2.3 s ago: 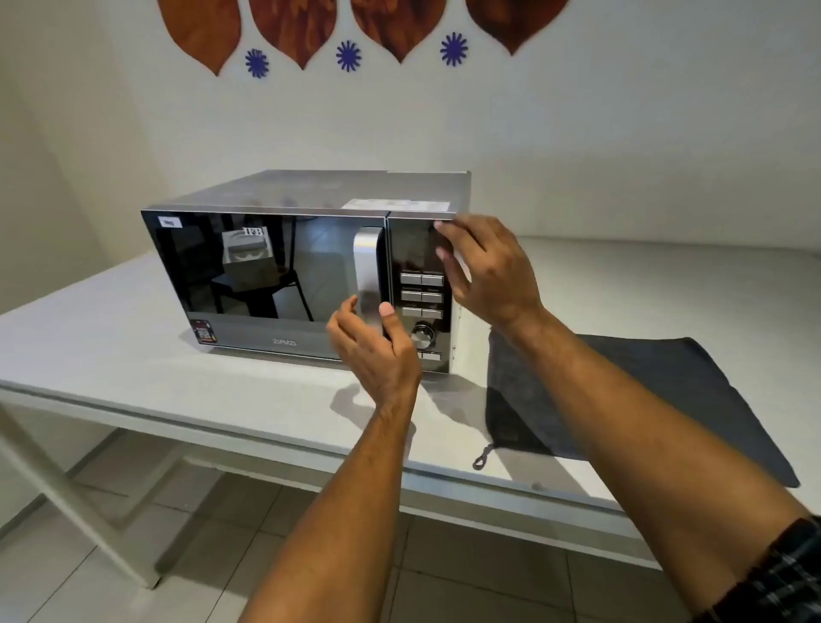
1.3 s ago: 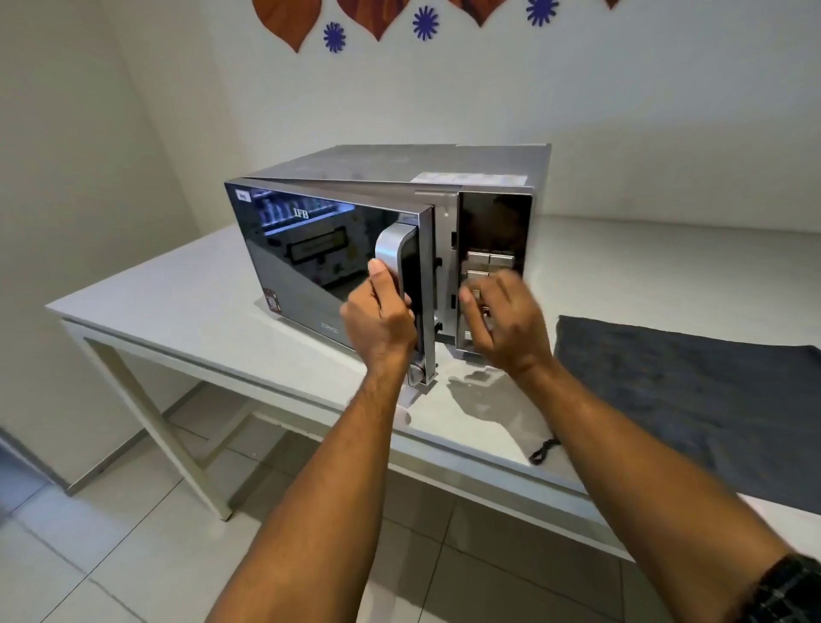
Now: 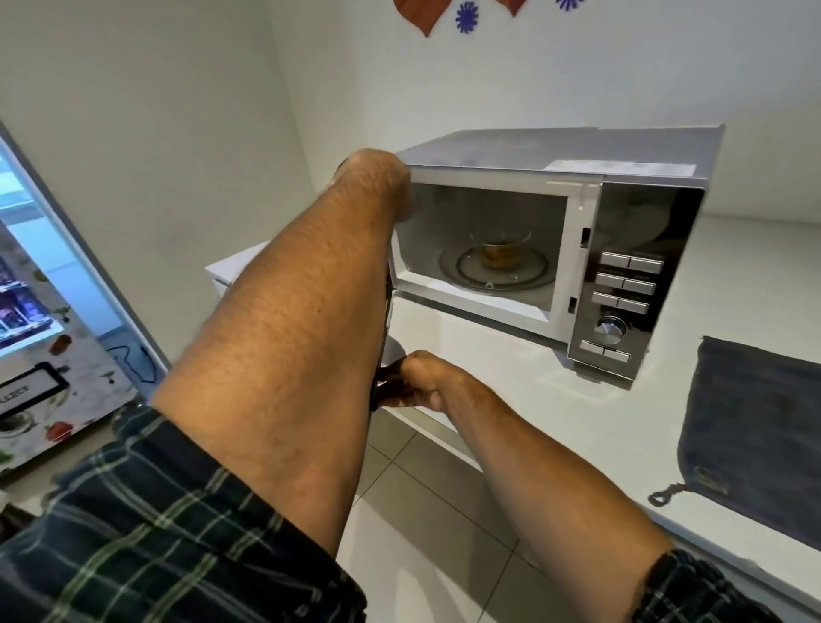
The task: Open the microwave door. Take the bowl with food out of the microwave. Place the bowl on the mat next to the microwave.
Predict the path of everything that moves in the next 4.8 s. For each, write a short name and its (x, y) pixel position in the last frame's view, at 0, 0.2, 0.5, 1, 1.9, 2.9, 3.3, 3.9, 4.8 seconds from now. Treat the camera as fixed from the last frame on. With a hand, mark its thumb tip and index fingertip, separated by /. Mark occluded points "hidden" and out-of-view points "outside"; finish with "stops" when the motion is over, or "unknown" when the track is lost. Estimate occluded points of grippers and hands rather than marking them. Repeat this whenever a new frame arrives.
microwave door: (380, 308) (311, 287) (278, 277) (265, 268) (302, 269) stops
glass bowl with food: (500, 251) (500, 251) (500, 251) (500, 251) (500, 251) (486, 252) (467, 281) (579, 366) outside
right hand: (376, 380)/(367, 384) (350, 373)/(341, 375) (320, 368)/(311, 365) (296, 363)/(290, 354) (502, 231)/(509, 237) (512, 223)/(500, 237) (499, 255)/(494, 265) (639, 341)/(602, 347) outside

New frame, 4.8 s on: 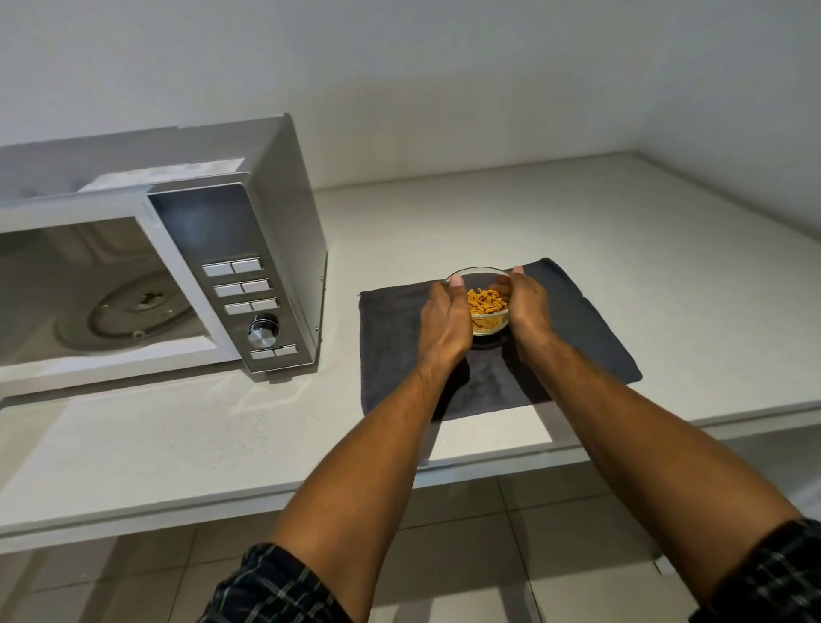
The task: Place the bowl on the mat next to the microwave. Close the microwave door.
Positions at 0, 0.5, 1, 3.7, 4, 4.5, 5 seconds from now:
glass bowl with food: (484, 304) (481, 305) (460, 306) stops
left hand: (453, 274)/(452, 288) (450, 274)/(437, 276) (333, 296)/(348, 316) outside outside outside (69, 252)/(134, 281)
right hand: (514, 269)/(489, 282) (521, 262)/(502, 284) (377, 311)/(377, 332) (73, 430)/(72, 442) (30, 264)/(18, 240) (1, 248)/(17, 237) (80, 214)/(164, 209)

